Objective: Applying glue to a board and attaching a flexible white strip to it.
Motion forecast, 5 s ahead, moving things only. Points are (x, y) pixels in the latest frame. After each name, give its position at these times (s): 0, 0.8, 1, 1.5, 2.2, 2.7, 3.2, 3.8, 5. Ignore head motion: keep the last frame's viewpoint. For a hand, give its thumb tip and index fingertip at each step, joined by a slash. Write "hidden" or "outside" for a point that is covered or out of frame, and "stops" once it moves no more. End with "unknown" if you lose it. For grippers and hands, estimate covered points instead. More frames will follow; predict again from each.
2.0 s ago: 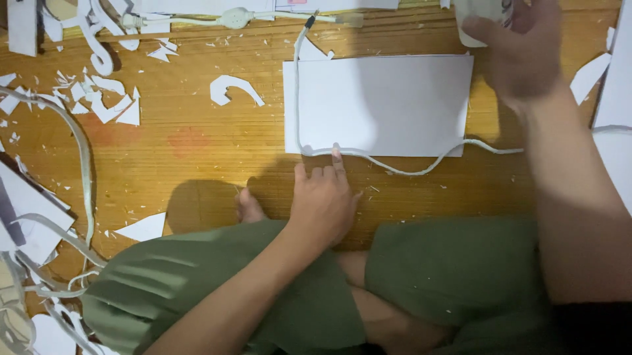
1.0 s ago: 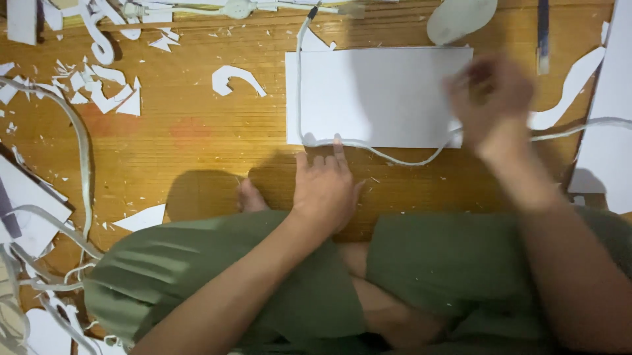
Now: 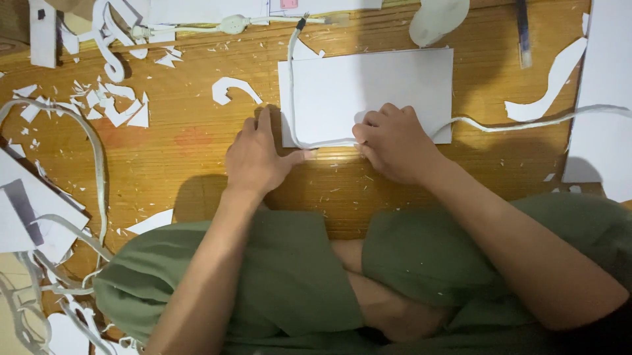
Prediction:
flexible white strip: (355, 142) (354, 140) (351, 140) (347, 139) (345, 142) (370, 148) (369, 147) (372, 144) (388, 146)
left hand: (310, 157)/(266, 111) (314, 145)/(268, 101) (315, 145)/(268, 100) (316, 143)/(269, 99) (323, 145)/(267, 96) (323, 145)/(265, 96) (331, 161)/(323, 139) (330, 149)/(328, 148) (319, 147)/(322, 150)
right hand: (362, 144)/(363, 140) (357, 142)/(366, 143) (356, 140)/(369, 143) (345, 140)/(372, 145) (344, 138)/(374, 148) (367, 132)/(385, 137) (396, 166)/(391, 134) (387, 150)/(392, 145) (547, 116)/(560, 105)

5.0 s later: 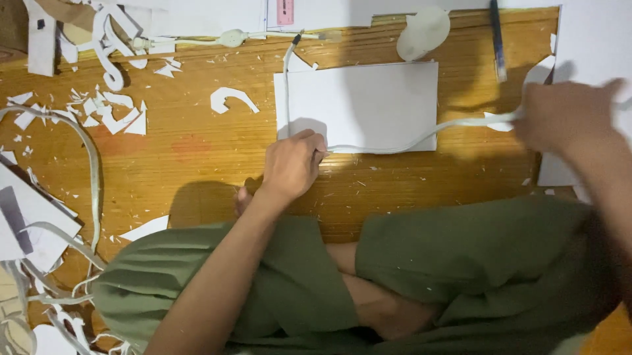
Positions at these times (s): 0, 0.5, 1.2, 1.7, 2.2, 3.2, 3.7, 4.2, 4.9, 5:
flexible white strip: (380, 151) (374, 133) (366, 136) (365, 142) (364, 147) (362, 132) (367, 130) (367, 129) (358, 120) (357, 119)
left hand: (315, 152)/(317, 155) (314, 154)/(315, 158) (311, 155)/(312, 142) (296, 159)/(271, 143) (292, 157)/(270, 138) (309, 161)/(272, 126) (301, 163)/(273, 135) (321, 167)/(309, 149) (325, 153)/(307, 160) (325, 152)/(307, 160)

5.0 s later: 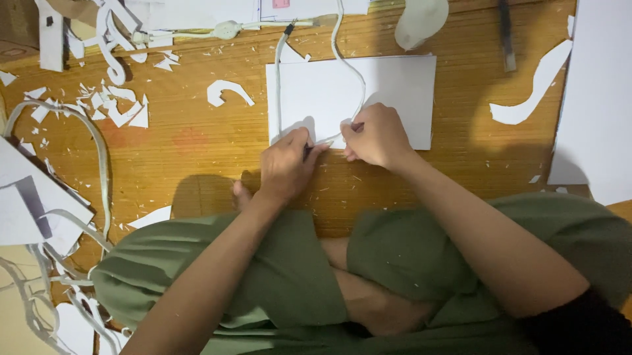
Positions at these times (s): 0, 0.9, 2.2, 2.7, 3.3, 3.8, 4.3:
flexible white strip: (358, 109) (352, 100) (339, 98) (335, 99) stops
left hand: (325, 143)/(306, 150) (318, 138)/(311, 152) (312, 144)/(317, 146) (314, 148)/(310, 119) (321, 140)/(334, 112) (314, 142)/(330, 108) (315, 138)/(327, 104)
right hand: (345, 128)/(354, 132) (336, 126)/(345, 144) (329, 125)/(337, 138) (326, 126)/(333, 138) (327, 134)/(331, 136) (323, 132)/(339, 147) (402, 56)/outside

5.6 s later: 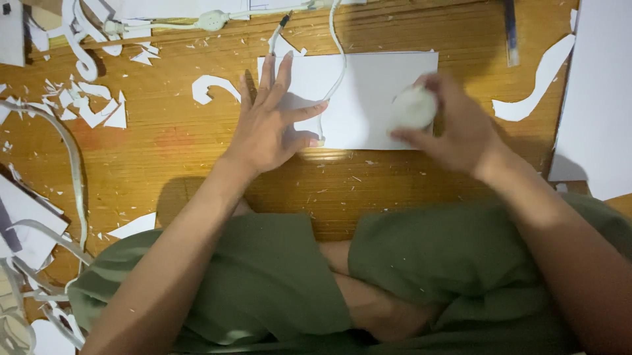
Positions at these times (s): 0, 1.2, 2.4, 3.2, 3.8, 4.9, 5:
translucent glue bottle: (414, 110) (428, 18) stops
flexible white strip: (332, 92) (326, 95) (317, 97) (318, 93) (321, 93) (326, 83) (324, 83)
left hand: (312, 143)/(323, 105) (310, 142)/(321, 104) (313, 139)/(308, 111) (317, 139)/(319, 90) (302, 160)/(321, 89) (313, 141)/(324, 86) (314, 141)/(323, 86)
right hand: (397, 137)/(417, 88) (327, 85)/(335, 109) (316, 105)/(321, 102) (312, 106)/(332, 116) (314, 109)/(334, 115) (350, 119)/(379, 118) (403, 116)/(435, 112)

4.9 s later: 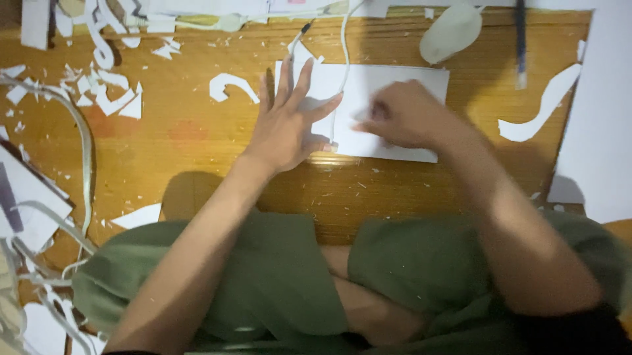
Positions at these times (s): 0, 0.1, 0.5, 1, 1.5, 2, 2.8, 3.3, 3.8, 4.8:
translucent glue bottle: (450, 33) (450, 33) (443, 32) (410, 144) (404, 147) (395, 156) (400, 143) (398, 146) (395, 167) (393, 151)
right hand: (362, 129)/(390, 130) (414, 129)/(444, 127) (419, 59)/(447, 9) (402, 169)/(413, 144) (394, 169)/(422, 155) (388, 176)/(412, 162) (391, 162)/(424, 149) (389, 164)/(423, 151) (390, 188)/(413, 166) (382, 169)/(418, 165)

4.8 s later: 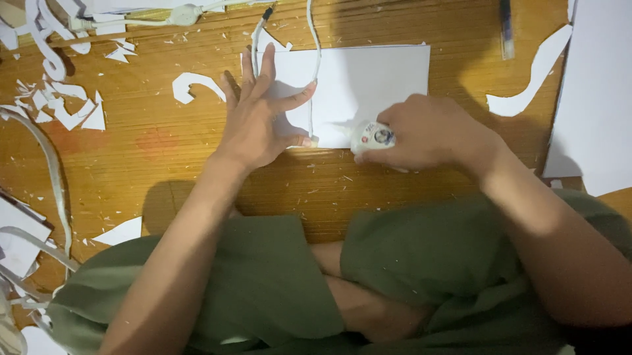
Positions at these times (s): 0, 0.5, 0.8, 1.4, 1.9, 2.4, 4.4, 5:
translucent glue bottle: (372, 138) (375, 139) (376, 129) (431, 78) outside (465, 5) stops
flexible white strip: (315, 84) (314, 85) (315, 84) (315, 82) (311, 82) (312, 80) (325, 73) (325, 68)
left hand: (303, 142)/(314, 88) (304, 143)/(314, 88) (304, 143)/(315, 86) (303, 142)/(312, 86) (321, 121)/(301, 59) (320, 116)/(283, 50) stops
right hand: (362, 158)/(401, 150) (365, 158)/(403, 149) (365, 149)/(402, 136) (417, 106)/(426, 62) (453, 17)/outside (427, 36)/outside (540, 42)/(559, 50) (434, 124)/(475, 126)

